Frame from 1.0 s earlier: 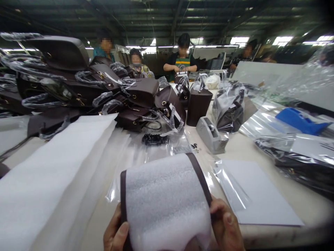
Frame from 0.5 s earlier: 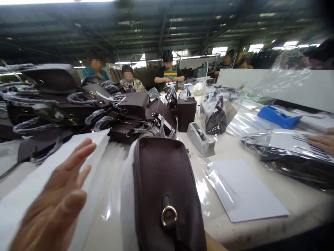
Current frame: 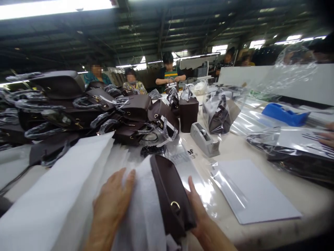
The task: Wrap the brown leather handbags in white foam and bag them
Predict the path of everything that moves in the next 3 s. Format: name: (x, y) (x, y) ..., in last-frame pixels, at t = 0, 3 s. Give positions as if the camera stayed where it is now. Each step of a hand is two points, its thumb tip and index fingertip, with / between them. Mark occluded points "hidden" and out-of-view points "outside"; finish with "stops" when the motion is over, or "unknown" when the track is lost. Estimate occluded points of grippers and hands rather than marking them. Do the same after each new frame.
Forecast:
brown leather handbag: (164, 202) (152, 217)
white paper sheet: (252, 190) (152, 209)
left hand: (132, 173)/(126, 172) (133, 207)/(140, 197)
right hand: (189, 180)/(165, 184) (175, 218)/(178, 186)

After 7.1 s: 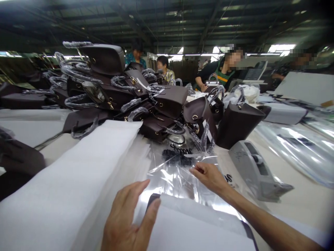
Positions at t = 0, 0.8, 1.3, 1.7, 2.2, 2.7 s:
clear plastic bag with logo: (180, 181) (180, 179) (184, 174) (183, 173) (185, 175) (187, 179)
left hand: (165, 194)/(158, 175) (176, 169)/(176, 179) (179, 164)/(182, 166) (154, 182)/(155, 176) (149, 182)/(144, 176) (156, 195)/(155, 188)
right hand: (191, 169)/(199, 177) (201, 187)/(192, 185) unknown

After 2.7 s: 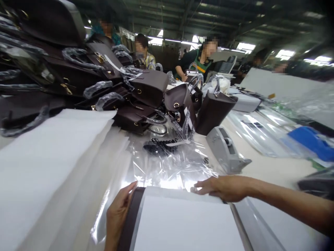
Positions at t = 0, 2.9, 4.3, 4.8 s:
brown leather handbag: (180, 223) (174, 229) (177, 233) (176, 235)
white foam wrap: (180, 195) (172, 211) (178, 222) (176, 213)
white paper sheet: (185, 225) (180, 249) outside outside
clear plastic bag with logo: (170, 169) (169, 172) (162, 180) (158, 185)
left hand: (137, 192)/(136, 184) (121, 208)/(122, 199) (101, 221)/(104, 220) (112, 245)/(115, 219)
right hand: (212, 197)/(200, 199) (218, 202)/(216, 194) unknown

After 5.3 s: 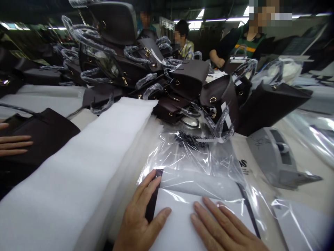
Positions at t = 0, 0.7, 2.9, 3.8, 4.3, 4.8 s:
brown leather handbag: (201, 216) (199, 217) (205, 217) (214, 197) (223, 175) (230, 167)
white foam wrap: (199, 187) (195, 176) (205, 180) (204, 166) (203, 159) (205, 147)
white paper sheet: (196, 223) (196, 218) (204, 220) hidden hidden hidden
clear plastic bag with logo: (196, 171) (200, 173) hidden hidden (222, 182) (229, 171)
left hand: (162, 203)/(159, 179) (172, 199)/(167, 172) unknown
right hand: outside/(192, 217) (218, 208)/(207, 192) unknown

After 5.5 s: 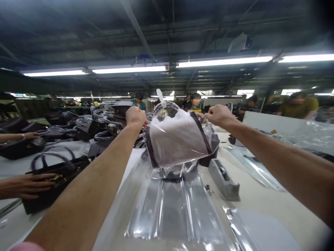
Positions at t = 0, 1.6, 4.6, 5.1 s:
brown leather handbag: (177, 141) (175, 186) (184, 195) (197, 190)
white foam wrap: (176, 139) (176, 190) (204, 189) (217, 184)
clear plastic bag with logo: (177, 143) (174, 180) (187, 200) (199, 194)
left hand: (148, 112)/(146, 116) (154, 148)/(154, 148) (204, 249)/(192, 250) (230, 248)/outside
right hand: (206, 120)/(209, 122) (173, 150)/(177, 154) (190, 152)/(199, 158) unknown

